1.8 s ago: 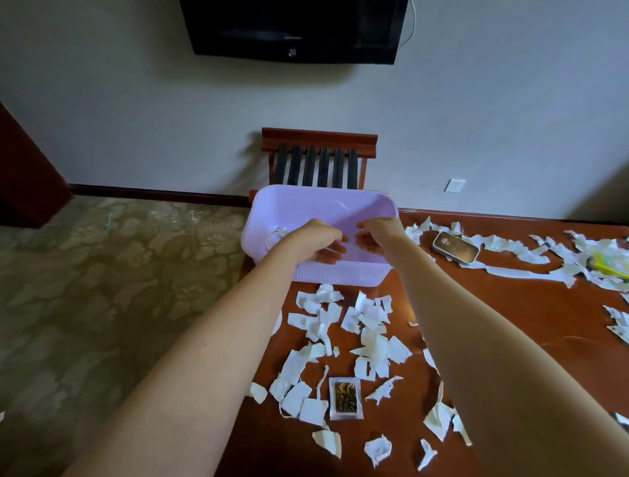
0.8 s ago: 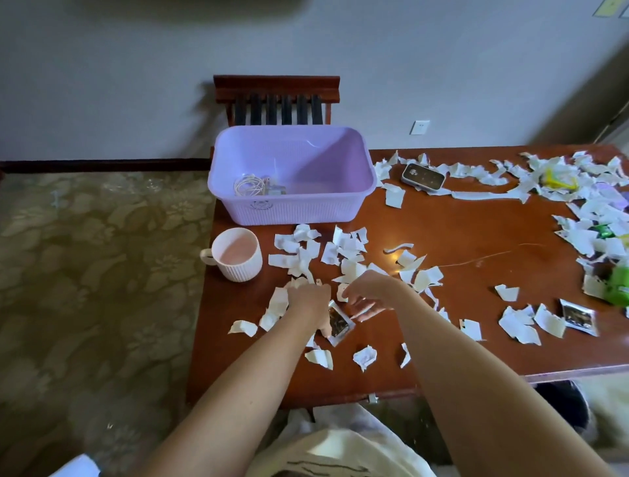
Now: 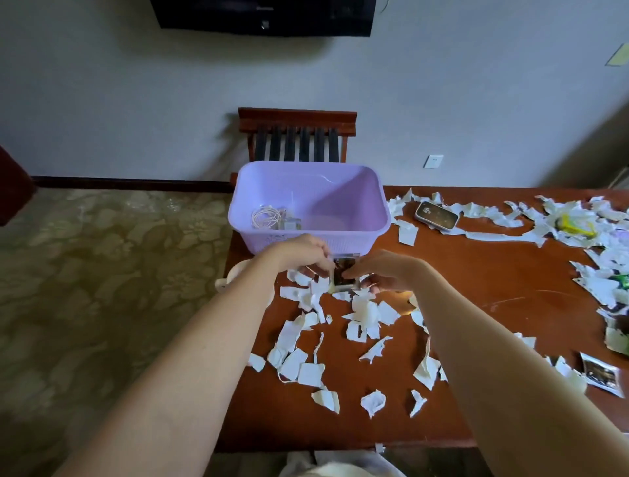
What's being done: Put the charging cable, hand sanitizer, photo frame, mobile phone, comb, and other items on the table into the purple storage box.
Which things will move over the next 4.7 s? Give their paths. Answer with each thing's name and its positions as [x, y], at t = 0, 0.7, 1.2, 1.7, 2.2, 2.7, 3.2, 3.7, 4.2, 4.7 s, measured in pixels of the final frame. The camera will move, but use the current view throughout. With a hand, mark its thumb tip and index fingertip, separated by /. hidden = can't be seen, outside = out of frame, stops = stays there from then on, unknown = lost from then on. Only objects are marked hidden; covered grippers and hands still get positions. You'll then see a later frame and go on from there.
clear packet with dark contents: [343, 272] [288, 200] [267, 236] [267, 242] stops
clear sanitizer bottle: [291, 222] [291, 222] [291, 222] [291, 222] [289, 222] [304, 221] [311, 228] stops
left hand: [332, 267]/[329, 262] [277, 190]/[284, 187] [260, 224]/[259, 227] [272, 213]/[268, 213] [271, 216]/[276, 220] [292, 230]/[292, 234] [302, 233]/[298, 236] [315, 199]/[319, 198] [382, 182]/[395, 186] [424, 193]/[423, 194]
right hand: [344, 278]/[342, 275] [299, 208]/[297, 206] [280, 235]/[281, 233] [280, 231]/[279, 235] [285, 241]/[297, 219] [301, 238]/[314, 228] [305, 241]/[320, 233] [342, 212]/[342, 213] [412, 195]/[405, 193] [459, 218]/[456, 211]

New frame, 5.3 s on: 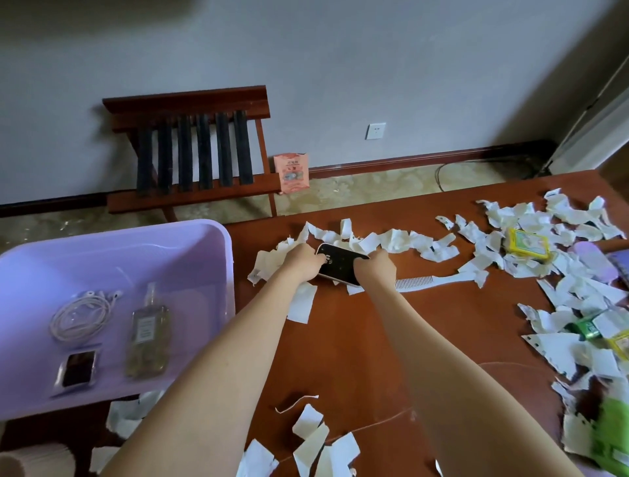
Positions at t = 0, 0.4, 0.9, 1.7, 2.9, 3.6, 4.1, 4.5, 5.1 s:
black phone with white rim: [342, 265] [338, 232] [218, 231] [191, 278] [189, 284] stops
white comb: [432, 281] [432, 281] [432, 281] [432, 281] [432, 281] [432, 281] [410, 284] [403, 279] [293, 231]
left hand: [320, 253]/[319, 265] [313, 218]/[308, 240] [171, 227]/[172, 236] [162, 272]/[165, 287] [164, 244]/[181, 249] [354, 261]/[361, 264] [381, 280]/[390, 286] [391, 278]/[387, 275] [266, 212]/[264, 204]
right hand: [363, 262]/[372, 257] [361, 238]/[363, 224] [228, 230]/[237, 213] [193, 282]/[204, 251] [209, 233]/[202, 218] [406, 256]/[396, 238] [436, 280]/[423, 263] [426, 271]/[416, 266] [301, 237]/[296, 232]

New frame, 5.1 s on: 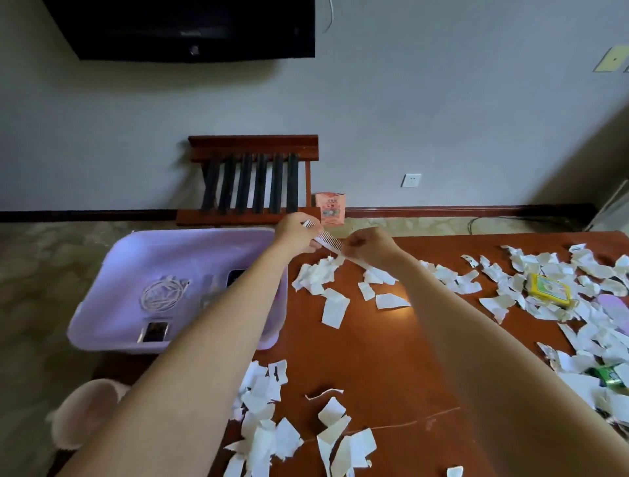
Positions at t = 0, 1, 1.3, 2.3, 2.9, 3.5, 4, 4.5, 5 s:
white comb: [336, 246] [209, 263] [215, 265] hidden [203, 276] stops
clear packet with dark contents: hidden hidden hidden hidden outside outside outside outside [477, 410]
left hand: [319, 228]/[317, 222] [179, 268]/[181, 268] [187, 269]/[190, 270] [199, 247]/[207, 247] [283, 265]/[296, 265] [439, 330]/[449, 330] [521, 436]/[519, 431] outside [458, 393]/[452, 379]
right hand: [343, 250]/[339, 247] [248, 272]/[246, 270] [256, 270]/[252, 266] [250, 259]/[248, 257] [339, 296]/[335, 304] [482, 352]/[478, 352] outside/[527, 462] outside [473, 382]/[483, 377]

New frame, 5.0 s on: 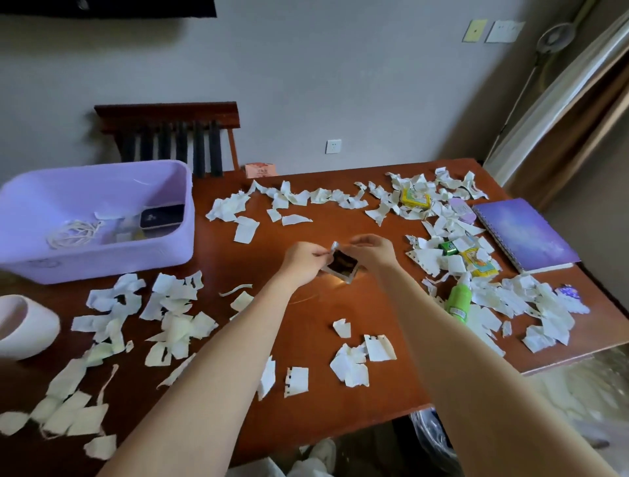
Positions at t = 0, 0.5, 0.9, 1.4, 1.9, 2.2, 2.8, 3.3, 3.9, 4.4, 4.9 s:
clear packet with dark contents: [342, 263] [189, 208] [101, 207] [81, 242] [90, 261] [80, 256] stops
green spray bottle: [459, 299] [459, 299] [459, 299] [459, 299] [459, 299] [459, 299] [459, 299] [459, 299] [452, 308] [405, 261] [262, 203]
left hand: [330, 255]/[329, 252] [179, 204]/[185, 203] [94, 207]/[98, 209] [82, 229]/[102, 232] [94, 247]/[104, 231] [88, 237]/[107, 233] [164, 176]/[189, 177] [346, 220]/[358, 221] [438, 287]/[442, 287] [405, 248]/[402, 253] [264, 192]/[265, 195]
right hand: [340, 247]/[349, 244] [207, 202]/[213, 199] [125, 214]/[121, 205] [101, 243]/[110, 245] [115, 245]/[124, 243] [122, 234]/[122, 239] [224, 186]/[217, 186] [376, 230]/[366, 227] [444, 287]/[460, 296] [404, 242]/[407, 250] [258, 183]/[263, 195]

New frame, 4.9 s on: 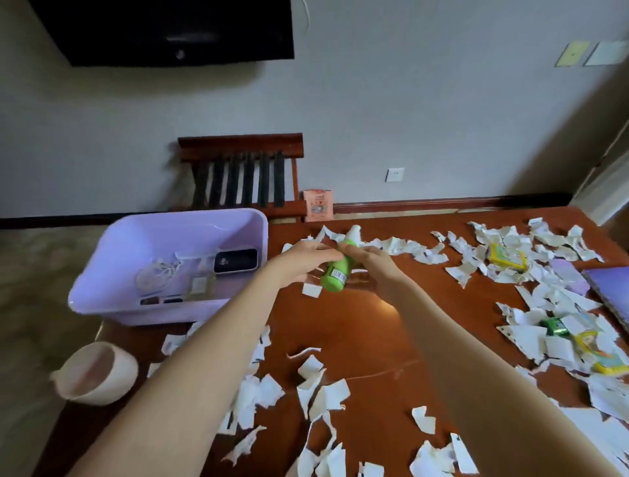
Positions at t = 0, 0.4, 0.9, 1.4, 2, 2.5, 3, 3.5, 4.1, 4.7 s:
clear packet with dark contents: [173, 300] [173, 300] [173, 300] [173, 300] hidden hidden [160, 312] [164, 311] [145, 304] [144, 307]
green spray bottle: [339, 267] [236, 241] [218, 281] [169, 281] [172, 290] [173, 298] [170, 289] [172, 285] [170, 283] [162, 293]
left hand: [343, 256]/[342, 257] [233, 233]/[235, 228] [219, 268]/[219, 271] [185, 266]/[176, 269] [175, 277]/[175, 280] [159, 294]/[160, 288] [166, 294]/[169, 293] [174, 314]/[175, 300] [139, 290]/[145, 290] [163, 271]/[155, 268]
right hand: [338, 246]/[339, 256] [241, 232]/[243, 233] [225, 279]/[220, 280] [184, 277]/[183, 279] [179, 275]/[180, 282] [165, 284]/[166, 283] [171, 308]/[170, 279] [170, 304]/[172, 276] [172, 298]/[169, 267] [166, 306]/[160, 281]

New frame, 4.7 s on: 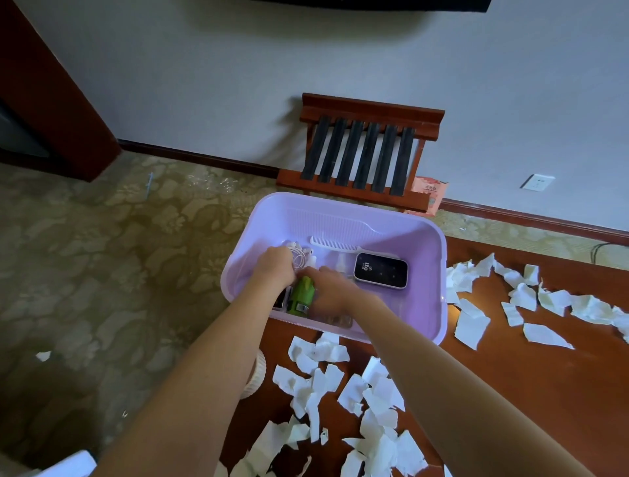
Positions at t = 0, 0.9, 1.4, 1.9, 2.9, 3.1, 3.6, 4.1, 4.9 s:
green and blue gum pack: hidden hidden hidden outside outside outside outside outside [624, 343]
left hand: [301, 262]/[289, 253] [311, 265]/[302, 259] [434, 273]/[436, 277] outside outside outside outside outside outside/[611, 333]
right hand: [304, 308]/[298, 274] [346, 292]/[348, 285] [494, 285]/[478, 274] outside outside outside outside outside outside

